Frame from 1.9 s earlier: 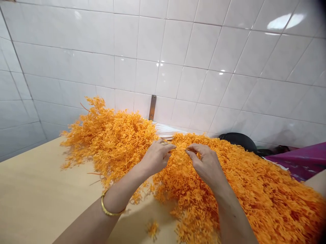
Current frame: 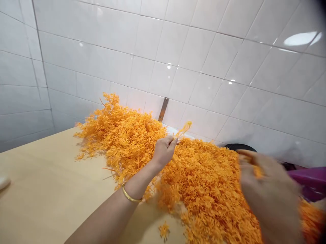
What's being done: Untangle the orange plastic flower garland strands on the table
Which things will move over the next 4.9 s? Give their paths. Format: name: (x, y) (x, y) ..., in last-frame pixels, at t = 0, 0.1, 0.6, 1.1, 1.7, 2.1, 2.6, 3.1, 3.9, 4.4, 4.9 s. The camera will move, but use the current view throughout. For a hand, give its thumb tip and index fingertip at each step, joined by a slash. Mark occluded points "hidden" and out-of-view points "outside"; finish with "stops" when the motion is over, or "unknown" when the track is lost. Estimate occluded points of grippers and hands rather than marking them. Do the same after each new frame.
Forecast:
orange plastic flower sprig: (176, 144) (176, 146) (187, 158) (196, 163) (193, 164) (191, 163) (194, 163) (195, 174) (194, 178) (194, 171) (199, 186)
left hand: (177, 139)/(173, 148) (177, 138)/(176, 147) (189, 148)/(183, 159) (199, 159)/(192, 164) (195, 159)/(189, 164) (189, 160)/(186, 168) (199, 160)/(190, 167) (204, 167)/(199, 171) (203, 173)/(199, 176) (204, 169)/(200, 173) (213, 181)/(205, 185)
right hand: (232, 162)/(229, 154) (218, 160)/(217, 154) (207, 152)/(203, 150) (207, 154)/(207, 156) (202, 159)/(204, 157) (201, 159)/(202, 156) (201, 153)/(202, 158) (227, 155)/(228, 153) (226, 155)/(225, 156) (200, 156)/(200, 164) (220, 153)/(221, 154)

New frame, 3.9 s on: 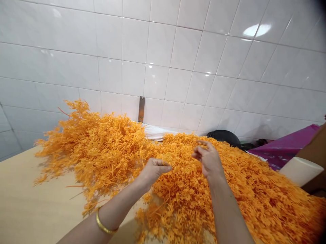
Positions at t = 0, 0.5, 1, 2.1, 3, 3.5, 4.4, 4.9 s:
orange plastic flower sprig: (171, 173) (170, 166) (173, 181) (161, 173) (139, 154) (142, 171) (171, 161) (167, 162)
left hand: (175, 167)/(173, 170) (174, 163)/(172, 167) (181, 172)/(175, 179) (164, 147)/(166, 157) (142, 126)/(144, 136) (148, 133)/(137, 116) (172, 160)/(172, 158) (165, 159)/(168, 161)
right hand: (196, 143)/(197, 144) (171, 150)/(173, 158) (191, 143)/(193, 143) (198, 140)/(199, 145) (163, 170)/(163, 163) (171, 157)/(175, 161) (172, 152)/(174, 159) (172, 147)/(173, 148)

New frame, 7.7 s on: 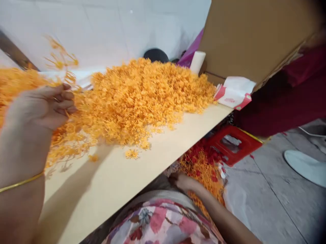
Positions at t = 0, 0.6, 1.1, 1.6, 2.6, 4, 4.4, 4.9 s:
orange plastic flower sprig: hidden (11, 83) (48, 105) (38, 98) (70, 90) (82, 93) (84, 89) (79, 92)
right hand: (169, 182)/(170, 186) (125, 154)/(123, 135) (111, 134)/(108, 120) (93, 119)/(101, 123) (97, 46)/(104, 63) (84, 53)/(93, 64) (71, 47)/(87, 68) (102, 51)/(107, 57)

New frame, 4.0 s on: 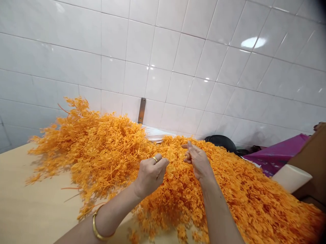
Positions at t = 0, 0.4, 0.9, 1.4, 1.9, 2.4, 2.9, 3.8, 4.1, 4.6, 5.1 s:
orange plastic flower sprig: (171, 169) (174, 168) (171, 171) (175, 173) (174, 172) (169, 171) (154, 160) (163, 163) (156, 156) (153, 155) (128, 140)
left hand: (164, 163)/(166, 169) (168, 167)/(167, 175) (168, 167)/(169, 173) (169, 171)/(166, 179) (168, 171)/(168, 176) (167, 167)/(166, 173) (154, 153)/(155, 157) (162, 156)/(161, 161) (156, 151)/(158, 155) (152, 151)/(159, 154) (129, 130)/(128, 136)
right hand: (187, 145)/(185, 149) (184, 143)/(182, 153) (196, 145)/(195, 145) (192, 144)/(192, 151) (177, 152)/(178, 157) (196, 144)/(198, 151) (173, 157)/(174, 158) (182, 147)/(187, 156) (177, 150)/(185, 162) (169, 156)/(177, 171) (231, 146)/(232, 155)

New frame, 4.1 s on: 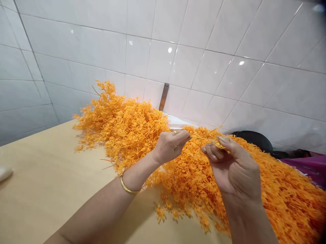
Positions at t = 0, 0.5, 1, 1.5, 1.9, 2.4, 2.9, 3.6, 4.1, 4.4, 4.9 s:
orange plastic flower sprig: (186, 144) (183, 143) (157, 124) (170, 134) (200, 153) (237, 142) (235, 141) (201, 147) (195, 146) (189, 143) (197, 148)
left hand: (188, 139)/(188, 143) (183, 139)/(189, 142) (159, 114)/(158, 120) (174, 118)/(173, 120) (211, 152)/(212, 157) (164, 140)/(162, 141) (180, 128)/(170, 138) (202, 147)/(190, 150) (195, 147)/(183, 148) (189, 139)/(180, 140) (199, 150)/(203, 146)
right hand: (221, 140)/(230, 155) (213, 146)/(224, 164) (325, 144)/(324, 157) (222, 143)/(218, 139) (180, 153)/(178, 145) (233, 133)/(230, 137) (243, 133)/(238, 136) (211, 138)/(204, 143) (205, 145)/(206, 148) (208, 141)/(210, 147) (202, 144)/(205, 150)

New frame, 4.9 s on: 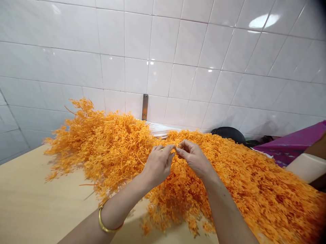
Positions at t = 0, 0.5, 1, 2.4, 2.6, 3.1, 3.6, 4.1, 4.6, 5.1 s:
orange plastic flower sprig: (172, 152) (173, 155) (128, 135) (146, 185) (148, 183) (156, 182) (157, 183) (158, 180) (157, 181) (154, 183)
left hand: (174, 154)/(178, 149) (175, 155)/(167, 165) (128, 118)/(124, 128) (158, 145)/(153, 149) (158, 146)/(159, 148) (167, 148)/(163, 155) (174, 155)/(170, 159) (173, 159)/(165, 162) (170, 159)/(164, 161) (165, 156)/(160, 160)
right hand: (175, 148)/(180, 153) (175, 143)/(180, 150) (188, 142)/(188, 141) (199, 141)/(200, 137) (190, 142)/(190, 139) (175, 144)/(177, 142) (187, 139)/(188, 146) (187, 139)/(190, 151) (181, 148)/(183, 147) (189, 144)/(189, 147)

